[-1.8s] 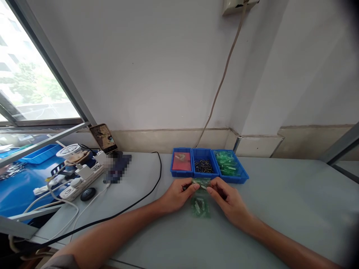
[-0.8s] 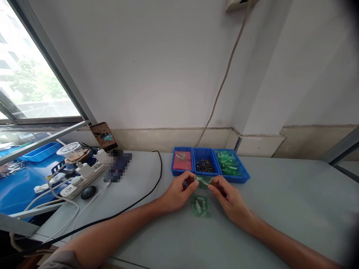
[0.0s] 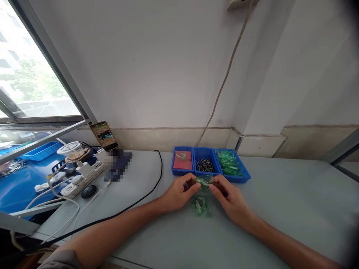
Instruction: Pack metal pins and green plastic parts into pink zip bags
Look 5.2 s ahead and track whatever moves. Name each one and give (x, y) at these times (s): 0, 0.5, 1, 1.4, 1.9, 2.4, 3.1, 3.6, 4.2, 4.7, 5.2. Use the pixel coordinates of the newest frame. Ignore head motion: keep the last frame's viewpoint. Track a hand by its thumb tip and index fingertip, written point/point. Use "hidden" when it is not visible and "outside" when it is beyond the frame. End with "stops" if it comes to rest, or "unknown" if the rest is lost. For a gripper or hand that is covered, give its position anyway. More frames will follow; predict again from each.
left hand: (201, 184)/(197, 188) (202, 183)/(196, 188) (201, 183)/(196, 188) (202, 183)/(196, 188) (202, 183)/(196, 188) (202, 182)/(196, 189) (201, 183)/(196, 188) (201, 183)/(194, 188) (200, 181)/(194, 191) (200, 183)/(197, 184) (199, 191)/(203, 176)
right hand: (210, 185)/(214, 192) (210, 185)/(215, 192) (209, 185)/(215, 193) (209, 185)/(215, 193) (210, 186)/(215, 193) (209, 185)/(215, 192) (209, 185)/(214, 193) (212, 185)/(214, 181) (212, 188)/(207, 186) (212, 182)/(212, 179) (213, 184)/(208, 180)

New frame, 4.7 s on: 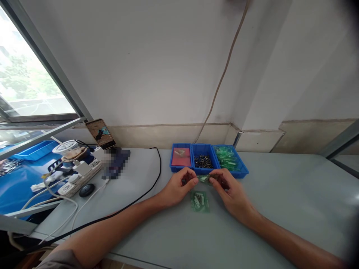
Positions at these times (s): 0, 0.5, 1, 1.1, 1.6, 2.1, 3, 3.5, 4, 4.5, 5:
small green zip bag with metal pins: (204, 179) (203, 178) (201, 178) (202, 178) (212, 180) (227, 162) hidden hidden hidden hidden hidden
small green zip bag with metal pins: (200, 201) (200, 201) (200, 201) (200, 201) (200, 201) (200, 201) (199, 198) (198, 195) (198, 193) (193, 186) (200, 188)
left hand: (199, 179)/(196, 181) (197, 187)/(201, 172) (196, 177)/(192, 187) (197, 178)/(194, 185) (200, 186)/(199, 180) (209, 208)/(206, 193) (206, 201)/(208, 195) (199, 189)/(206, 191) (199, 188)/(206, 187) (198, 183)/(201, 182) (202, 191)/(201, 182)
right hand: (211, 178)/(210, 175) (211, 180)/(207, 176) (210, 183)/(206, 172) (210, 185)/(205, 172) (217, 180)/(213, 180) (233, 164)/(230, 164) (223, 169)/(224, 166) (226, 168)/(223, 166) (225, 167)/(223, 166) (223, 168)/(221, 161) (207, 194)/(205, 192)

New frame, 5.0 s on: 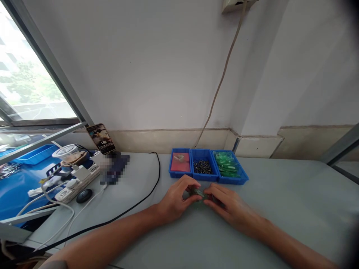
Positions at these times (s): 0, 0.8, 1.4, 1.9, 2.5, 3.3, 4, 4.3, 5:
small green zip bag with metal pins: (199, 195) (202, 191) (203, 188) (203, 190) (203, 190) (202, 188) (201, 182) (205, 180) (203, 182)
left hand: (201, 198)/(200, 188) (199, 191)/(199, 191) (200, 193)/(197, 194) (200, 193)/(197, 194) (201, 193)/(199, 194) (199, 192)/(193, 195) (197, 184)/(193, 190) (202, 180)/(198, 186) (200, 189)/(195, 191)
right hand: (206, 201)/(204, 199) (208, 194)/(206, 193) (210, 193)/(208, 196) (210, 192)/(207, 193) (210, 192)/(206, 192) (209, 191)/(205, 187) (204, 179)/(208, 188) (209, 178)/(213, 187) (209, 183)/(208, 187)

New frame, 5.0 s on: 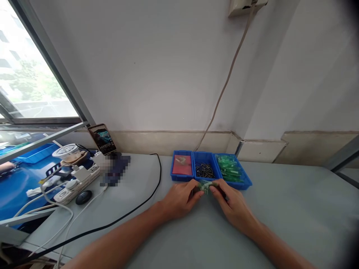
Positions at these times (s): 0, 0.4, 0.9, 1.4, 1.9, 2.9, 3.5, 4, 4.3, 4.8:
right hand: (212, 188)/(211, 192) (212, 188)/(211, 194) (212, 189)/(210, 192) (211, 189)/(212, 197) (211, 190)/(212, 197) (208, 189)/(211, 197) (209, 189)/(213, 198) (210, 188)/(215, 198) (208, 192)/(208, 196) (208, 192)/(212, 198)

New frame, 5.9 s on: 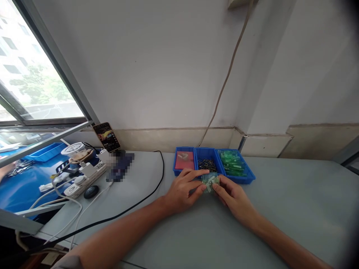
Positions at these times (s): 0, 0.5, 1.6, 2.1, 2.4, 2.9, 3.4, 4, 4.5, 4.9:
small green zip bag with metal pins: (210, 182) (209, 184) (206, 190) (208, 187) (206, 183) (206, 183) (207, 184) (211, 183) (209, 184) (208, 187)
left hand: (204, 187)/(206, 191) (209, 192)/(206, 188) (206, 189)/(204, 188) (208, 191)/(203, 188) (203, 186)/(202, 185) (205, 188)/(203, 185) (205, 188)/(203, 186) (202, 186)/(208, 173) (211, 197)/(210, 175) (214, 203)/(209, 176)
right hand: (211, 183)/(218, 193) (213, 180)/(215, 192) (209, 186)/(216, 198) (211, 183)/(220, 197) (210, 185)/(208, 192) (210, 185)/(209, 194) (210, 186)/(208, 186) (216, 178)/(219, 190) (214, 180)/(212, 186) (214, 179)/(214, 188)

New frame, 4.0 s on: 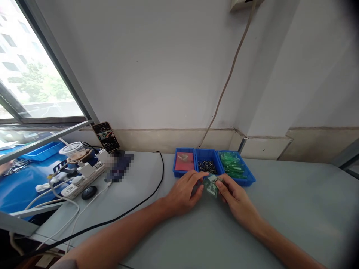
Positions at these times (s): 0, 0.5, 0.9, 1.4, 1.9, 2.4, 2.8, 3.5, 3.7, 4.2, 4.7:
small green zip bag with metal pins: (211, 185) (210, 186) (209, 188) (207, 185) (207, 187) (209, 187) (213, 186) (212, 183) (216, 181) (233, 168) hidden
left hand: (203, 188)/(209, 174) (211, 199)/(211, 176) (215, 205)/(210, 178) (203, 187)/(204, 189) (201, 183)/(199, 197) (205, 185)/(198, 192) (210, 198)/(210, 190) (201, 190)/(207, 190) (202, 190)/(203, 185) (202, 188)/(205, 178) (198, 184)/(202, 178)
right hand: (217, 180)/(219, 191) (214, 182)/(212, 188) (215, 181)/(214, 190) (213, 182)/(213, 192) (213, 185)/(210, 188) (214, 183)/(215, 180) (217, 179)/(218, 182) (214, 187)/(208, 179) (222, 183)/(218, 181) (244, 171)/(237, 167) (234, 175)/(228, 173)

